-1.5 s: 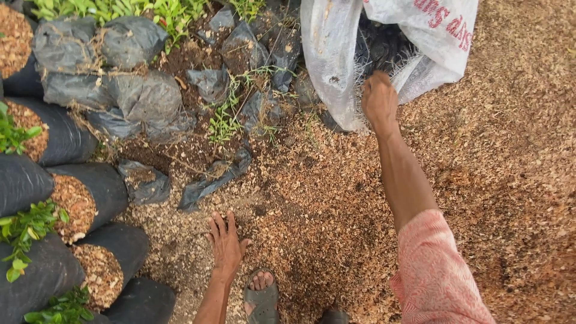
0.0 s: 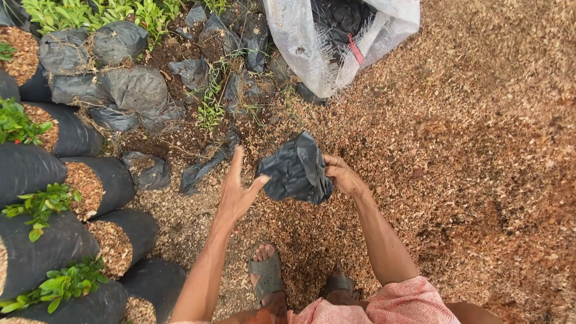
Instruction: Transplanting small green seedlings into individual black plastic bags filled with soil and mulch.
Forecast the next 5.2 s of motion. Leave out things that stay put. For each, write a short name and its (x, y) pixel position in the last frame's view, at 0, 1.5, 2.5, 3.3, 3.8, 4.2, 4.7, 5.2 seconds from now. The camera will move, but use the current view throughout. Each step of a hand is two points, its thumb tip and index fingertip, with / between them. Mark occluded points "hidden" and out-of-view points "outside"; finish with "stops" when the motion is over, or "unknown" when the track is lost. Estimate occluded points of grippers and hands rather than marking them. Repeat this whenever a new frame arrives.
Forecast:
black plastic planting bag: (294, 169) (285, 197) (274, 200) (288, 210) (288, 209) (291, 208) (290, 207) (286, 199)
left hand: (268, 174)/(239, 146) (276, 213)/(265, 209) (265, 214)/(250, 195) (280, 226)/(276, 212) (265, 233)/(258, 207) (272, 221)/(265, 193) (277, 211)/(274, 189) (275, 209)/(275, 194)
right hand: (322, 175)/(312, 167) (298, 214)/(298, 216) (373, 220)/(381, 204) (317, 229)/(309, 210) (317, 198)/(323, 188) (326, 253)/(327, 213) (294, 225)/(313, 202) (282, 219)/(282, 206)

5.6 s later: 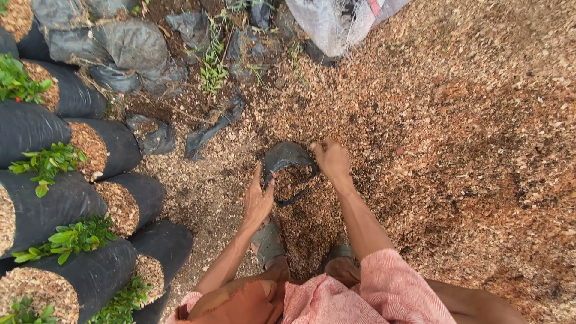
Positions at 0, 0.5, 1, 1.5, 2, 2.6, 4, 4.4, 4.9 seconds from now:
black plastic planting bag: (290, 172) (287, 172) (288, 173) (286, 175) (290, 178) (293, 185) (288, 176) stops
left hand: (275, 180)/(261, 162) (275, 201)/(259, 173) (269, 201)/(259, 177) (272, 207)/(261, 177) (276, 215)/(270, 195) (282, 185)/(273, 163) (311, 210)/(308, 187) (306, 205)/(308, 199) (315, 206)/(313, 198)
right hand: (314, 149)/(320, 148) (322, 123)/(342, 111) (301, 130)/(294, 122) (286, 129)/(292, 100) (346, 211)/(353, 192) (338, 190)/(354, 176) (407, 211)/(433, 231) (395, 180)/(395, 182) (417, 161)/(449, 149)

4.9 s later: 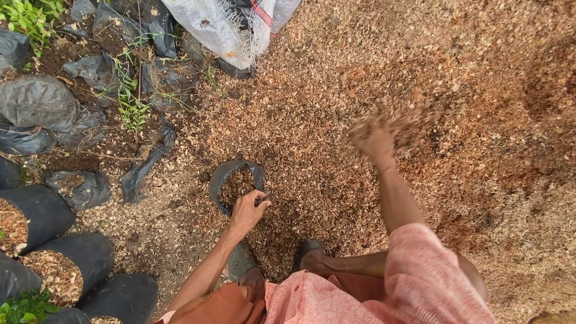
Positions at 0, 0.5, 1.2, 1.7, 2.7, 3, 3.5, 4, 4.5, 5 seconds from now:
black plastic planting bag: (237, 186) (241, 188) (239, 191) (240, 188) (243, 190) (237, 191) (237, 191) (239, 190) (213, 185) (222, 184)
left hand: (267, 206)/(265, 199) (234, 188)/(245, 178) (222, 188)/(215, 173) (226, 199)/(206, 177) (232, 192)/(210, 176) (224, 187)/(219, 172) (222, 192)/(213, 175) (212, 198)/(207, 176) (183, 212)/(178, 186) (198, 216)/(190, 190)
right hand: (345, 138)/(369, 120) (298, 170)/(312, 141) (275, 184)/(274, 172) (262, 252)/(263, 249) (291, 185)/(299, 163) (235, 198)/(249, 169) (247, 207)/(237, 187) (284, 184)/(293, 169) (248, 216)/(247, 201) (274, 154)/(280, 146)

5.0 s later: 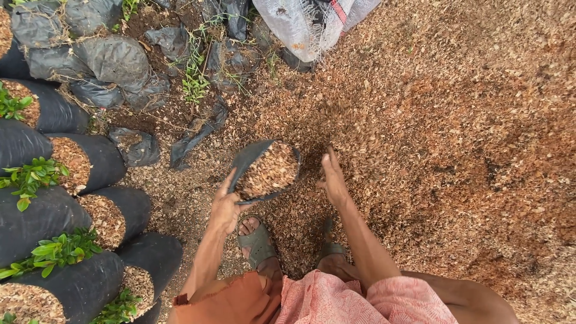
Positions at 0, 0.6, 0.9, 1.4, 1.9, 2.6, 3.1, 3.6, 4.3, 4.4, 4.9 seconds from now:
black plastic planting bag: (265, 171) (293, 188) (299, 198) (292, 197) (291, 192) (293, 205) (291, 206) (291, 201) (296, 201) (296, 202) (291, 201)
left hand: (238, 197)/(235, 170) (263, 189)/(267, 176) (265, 177)/(255, 173) (278, 172)/(263, 167) (290, 175)/(278, 160) (284, 173)/(278, 163) (280, 188)/(265, 174) (282, 177)/(286, 176) (287, 178)/(295, 173) (286, 180)/(294, 175) (270, 171)/(277, 171)
right hand: (322, 153)/(327, 146) (320, 205)/(318, 191) (319, 186)/(332, 174) (325, 177)/(319, 180) (285, 204)/(285, 183) (300, 203)/(305, 185) (296, 197)/(311, 174) (298, 172)/(296, 173) (282, 200)/(291, 182) (275, 207)/(278, 188) (325, 193)/(314, 202)

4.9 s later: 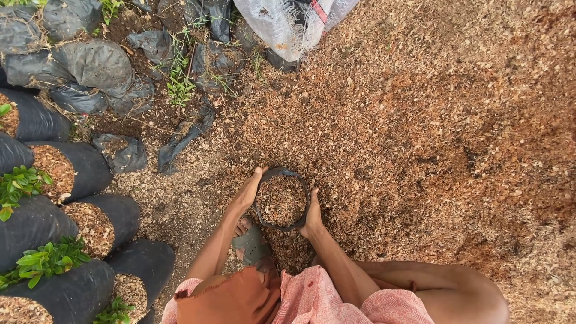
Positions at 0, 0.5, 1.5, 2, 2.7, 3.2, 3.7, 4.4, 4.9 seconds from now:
black plastic planting bag: (282, 198) (282, 190) (281, 183) stops
small gray-black seedling bag: (73, 17) (73, 17) (73, 17) (73, 17) (73, 17) (73, 17) (73, 17) (73, 17) (64, 41)
left hand: (260, 168)/(267, 169) (277, 173)/(271, 153) (253, 167)/(254, 173) (274, 164)/(279, 160) (260, 155)/(266, 161) (276, 163)/(277, 154) (248, 145)/(239, 134) (111, 26)/outside (71, 50)/(50, 48)
right hand: (315, 188)/(304, 199) (276, 194)/(283, 179) (313, 155)/(301, 156) (273, 184)/(281, 163) (316, 169)/(302, 178) (276, 185)/(284, 169) (279, 180)/(282, 169) (324, 167)/(324, 159) (290, 135)/(289, 123)

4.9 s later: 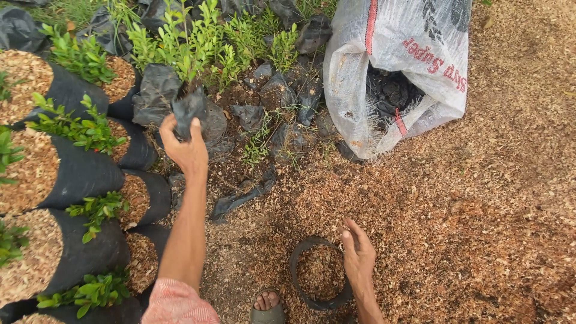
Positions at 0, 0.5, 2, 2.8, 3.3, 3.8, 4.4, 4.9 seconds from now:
slender green seedling: (191, 50) (255, 164) (302, 195) (311, 165) (385, 181) (358, 169) (331, 182) (325, 211)
small gray-black seedling bag: (189, 113) (291, 212) (396, 200) (254, 61) stops
bushy seedling in small gray-black bag: (159, 84) (159, 84) (159, 84) (159, 84) (161, 85) (224, 177) (302, 239) (310, 253)
left hand: (193, 122)/(179, 118) (275, 224)/(259, 196) (317, 228)/(320, 225) (263, 146)/(262, 140) (162, 101)/(152, 91) (219, 182)/(212, 184) (305, 255)/(287, 240) (315, 232)/(314, 227)
right hand: (346, 233)/(347, 219) (310, 223)/(307, 207) (406, 206)/(407, 207) (324, 208)/(320, 200) (367, 224)/(366, 216) (343, 214)/(338, 206) (318, 220)/(320, 220) (331, 243)/(328, 236)

